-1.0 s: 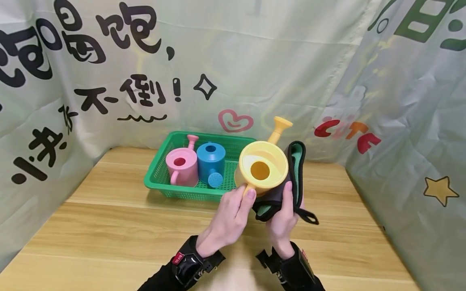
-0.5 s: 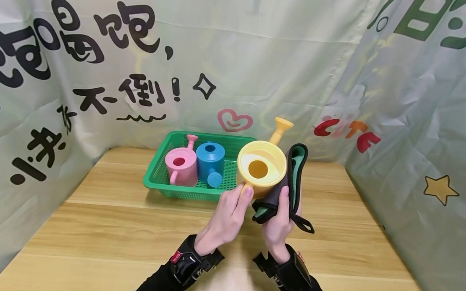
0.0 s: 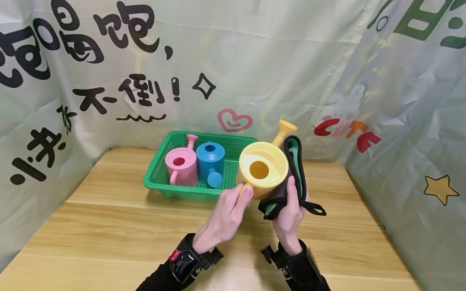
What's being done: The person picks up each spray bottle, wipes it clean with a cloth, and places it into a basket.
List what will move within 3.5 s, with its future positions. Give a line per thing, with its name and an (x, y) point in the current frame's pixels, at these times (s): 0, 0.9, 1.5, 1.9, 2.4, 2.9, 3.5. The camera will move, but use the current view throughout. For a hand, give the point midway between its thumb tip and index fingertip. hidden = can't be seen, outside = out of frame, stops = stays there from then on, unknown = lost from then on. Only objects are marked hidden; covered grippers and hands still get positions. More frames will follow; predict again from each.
yellow watering can: (263, 168) (243, 156) (240, 159) (244, 162) (244, 157) (240, 160) (243, 165)
gray and green cloth: (288, 181) (267, 185) (287, 179) (295, 180) (301, 190) (292, 198) (289, 203)
left hand: (253, 199) (241, 186) (240, 180) (243, 180) (245, 171) (246, 171) (244, 179)
right hand: (296, 170) (278, 176) (309, 163) (315, 163) (320, 172) (310, 180) (309, 185)

